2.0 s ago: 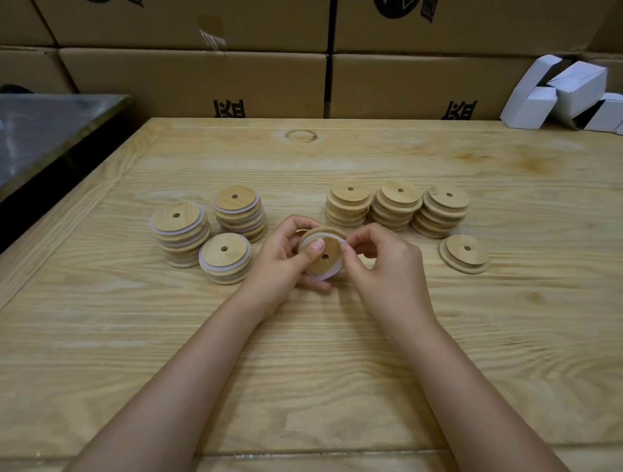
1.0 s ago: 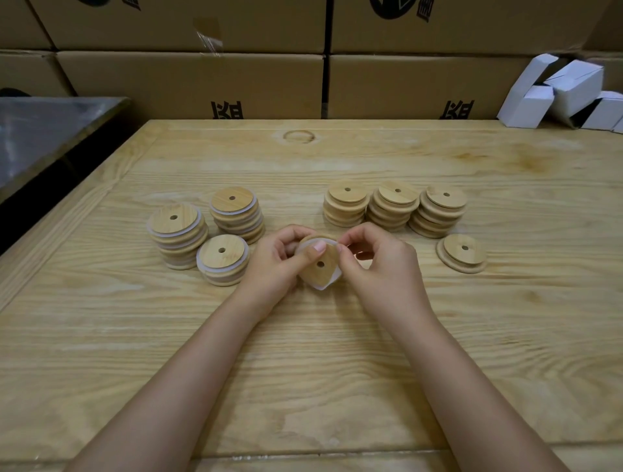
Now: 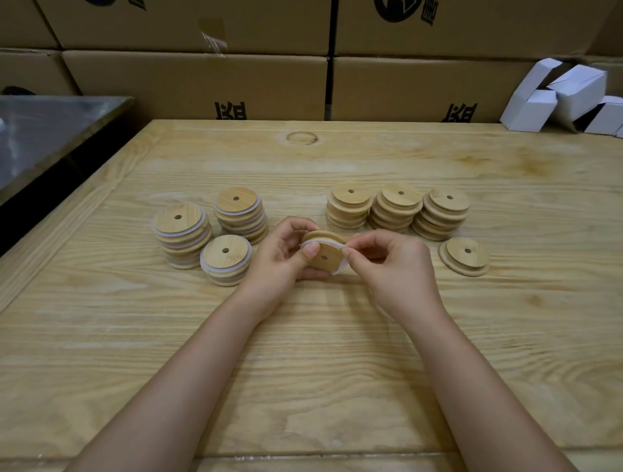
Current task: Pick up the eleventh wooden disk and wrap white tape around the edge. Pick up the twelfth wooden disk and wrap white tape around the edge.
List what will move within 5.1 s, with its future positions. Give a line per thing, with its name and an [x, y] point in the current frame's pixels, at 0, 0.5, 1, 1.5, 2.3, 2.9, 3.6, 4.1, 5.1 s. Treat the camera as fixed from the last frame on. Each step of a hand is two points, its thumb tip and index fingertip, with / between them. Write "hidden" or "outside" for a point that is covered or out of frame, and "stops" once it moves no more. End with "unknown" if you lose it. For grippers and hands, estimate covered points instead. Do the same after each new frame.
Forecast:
round wooden disk with hole: [324, 254] [324, 262] [322, 251] [324, 253] [309, 261] [281, 247] [237, 245] [232, 244] [220, 243]
white sealing ring: [324, 256] [324, 263] [322, 253] [324, 254] [309, 261] [282, 250] [241, 250] [234, 248] [221, 245]
left hand: [318, 245]/[319, 233] [325, 244]/[330, 239] [318, 239]/[325, 227] [315, 238]/[322, 230] [313, 243]/[326, 233] [262, 225]/[283, 220] [226, 229]/[229, 231] [263, 238]/[230, 238] [174, 206]/[185, 221]
right hand: [343, 248]/[342, 251] [336, 253]/[339, 249] [340, 245]/[341, 246] [341, 241]/[343, 246] [342, 250]/[338, 252] [338, 256]/[336, 257] [332, 259]/[331, 262] [333, 260]/[330, 263] [444, 247]/[474, 243]

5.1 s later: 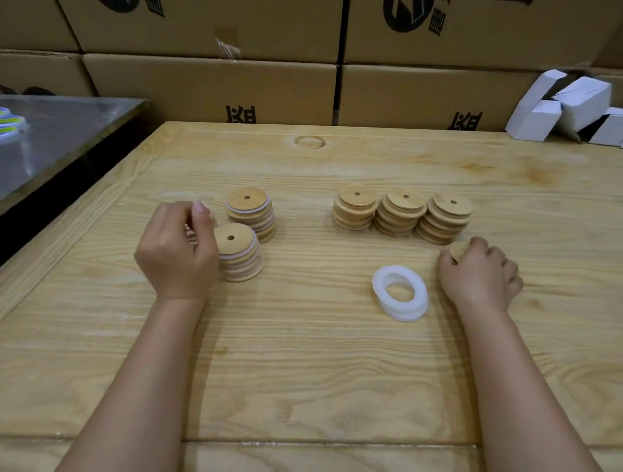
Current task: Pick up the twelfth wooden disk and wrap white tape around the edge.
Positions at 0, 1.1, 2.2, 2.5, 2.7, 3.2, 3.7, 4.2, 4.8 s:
round wooden disk with hole: [461, 253] [346, 248] [335, 247] [332, 245] [337, 250] [339, 256] [338, 257] [338, 257] [340, 253]
white sealing ring: [399, 288] hidden [393, 276] [357, 259] [337, 263] stops
left hand: [189, 203]/[198, 218] [330, 235]/[343, 233] [326, 245]/[332, 228] [324, 243]/[322, 231] [330, 244]/[329, 242] [332, 244]/[330, 246] [329, 243]/[323, 247] [323, 243]/[314, 249] [316, 248]/[317, 249]
right hand: [447, 250]/[477, 247] [331, 256]/[339, 223] [399, 252]/[387, 250] [372, 242]/[366, 239] [347, 250]/[349, 249] [351, 242]/[350, 241] [351, 243]/[351, 243] [354, 244]/[352, 244] [359, 243]/[357, 243]

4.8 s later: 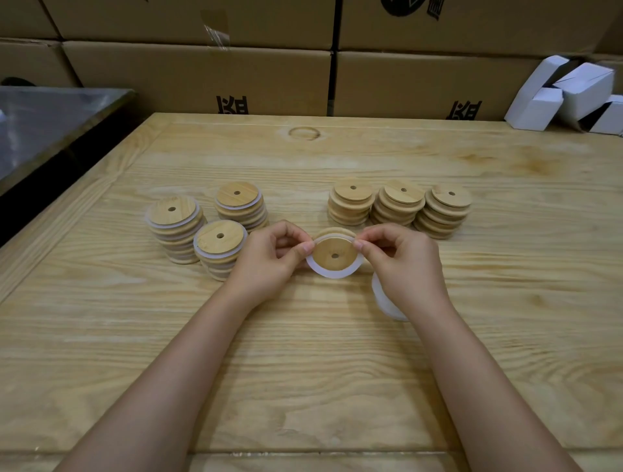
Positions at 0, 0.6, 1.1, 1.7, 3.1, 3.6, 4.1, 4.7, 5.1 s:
round wooden disk with hole: [335, 251] [337, 251] [329, 252] [327, 240] [315, 243] [313, 238] [324, 244] stops
white sealing ring: [335, 256] [337, 254] [329, 255] [327, 243] [316, 246] [314, 241] [324, 247] stops
left hand: [310, 245]/[311, 247] [312, 260]/[307, 249] [324, 249]/[331, 238] [317, 248]/[323, 231] [322, 248]/[319, 231] [320, 241]/[318, 226] [323, 250]/[317, 235] [319, 245]/[319, 232] [320, 243]/[315, 231]
right hand: [355, 239]/[353, 241] [358, 238]/[356, 241] [347, 241]/[348, 241] [349, 235]/[351, 237] [337, 241]/[340, 241] [331, 242]/[337, 245] [340, 238]/[345, 239] [338, 237]/[343, 235] [344, 237]/[348, 238]

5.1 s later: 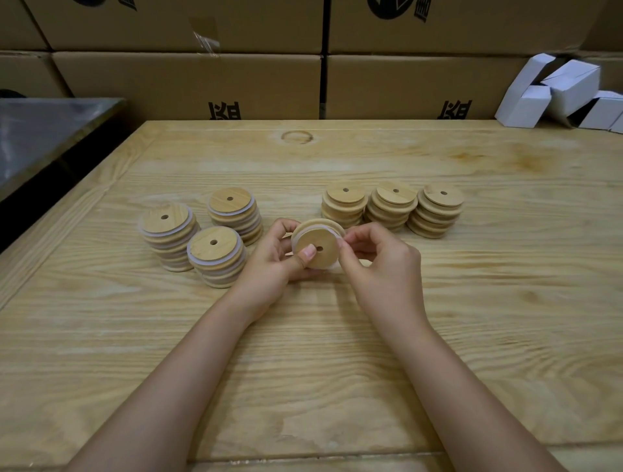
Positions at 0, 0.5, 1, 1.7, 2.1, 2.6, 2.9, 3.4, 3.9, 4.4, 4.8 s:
round wooden disk with hole: [318, 244] [311, 242] [315, 244] [317, 247] [319, 252] [315, 250] [328, 239] [299, 237] [282, 225] stops
white sealing ring: [318, 247] [313, 244] [315, 245] [318, 248] [319, 252] [315, 250] [328, 240] [301, 239] [282, 227] stops
left hand: [314, 247]/[308, 235] [305, 241]/[306, 229] [311, 247]/[308, 235] [311, 242]/[316, 233] [310, 240]/[325, 228] [309, 235]/[316, 227] [306, 231]/[298, 208] [299, 254]/[296, 264] [296, 258]/[295, 268] [313, 266]/[315, 269] [312, 262]/[315, 264]
right hand: [337, 240]/[341, 241] [334, 241]/[337, 244] [333, 242]/[337, 244] [336, 239]/[339, 242] [341, 233]/[331, 227] [330, 241]/[327, 231] [342, 235]/[344, 218] [314, 234]/[310, 223] [312, 247]/[298, 245] [326, 209]/[352, 171] [336, 199]/[347, 180]

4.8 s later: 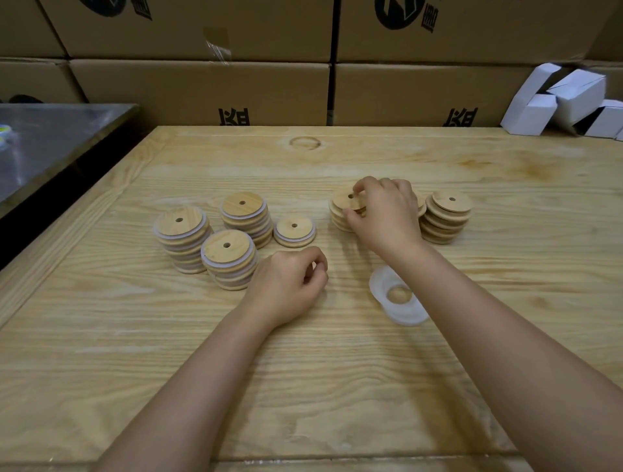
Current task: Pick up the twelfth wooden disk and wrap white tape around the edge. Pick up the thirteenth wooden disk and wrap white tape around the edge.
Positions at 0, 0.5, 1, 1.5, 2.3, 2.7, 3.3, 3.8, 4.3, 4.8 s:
round wooden disk with hole: [351, 200] [349, 207] [330, 243] [338, 259] [341, 257] [349, 266] [347, 270] [349, 269] [349, 267] [346, 265]
white sealing ring: [397, 292] [397, 292] [401, 293] [404, 293] [389, 260] [354, 276] [354, 274] stops
left hand: [322, 266]/[325, 268] [313, 243]/[322, 245] [321, 242]/[332, 238] [331, 256]/[338, 249] [333, 257]/[332, 234] [338, 252]/[344, 249] [336, 255]/[331, 258] [334, 252]/[334, 256] [334, 251]/[325, 258] [322, 253]/[323, 257]
right hand: [346, 204]/[357, 186] [344, 217]/[358, 209] [372, 252]/[364, 245] [401, 277]/[375, 268] [397, 250]/[392, 242] [357, 261]/[358, 259] [358, 258]/[361, 257] [362, 254]/[363, 254] stops

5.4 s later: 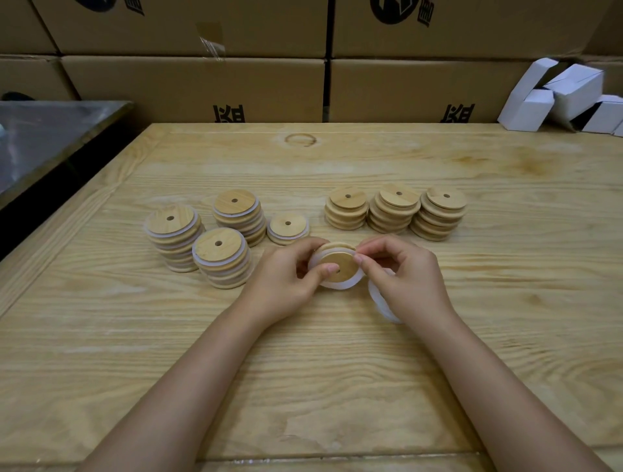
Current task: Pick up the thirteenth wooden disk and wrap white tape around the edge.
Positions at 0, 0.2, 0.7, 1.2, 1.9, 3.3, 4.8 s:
round wooden disk with hole: [337, 265] [333, 259] [331, 250] [332, 250] [334, 263] [332, 251] [329, 260]
white sealing ring: [337, 269] [334, 263] [332, 255] [333, 254] [334, 266] [334, 252] [329, 260]
left hand: [337, 265]/[338, 243] [327, 258]/[330, 249] [319, 255]/[320, 248] [321, 253]/[321, 246] [330, 253]/[335, 235] [324, 257]/[325, 241] [338, 258]/[333, 245]

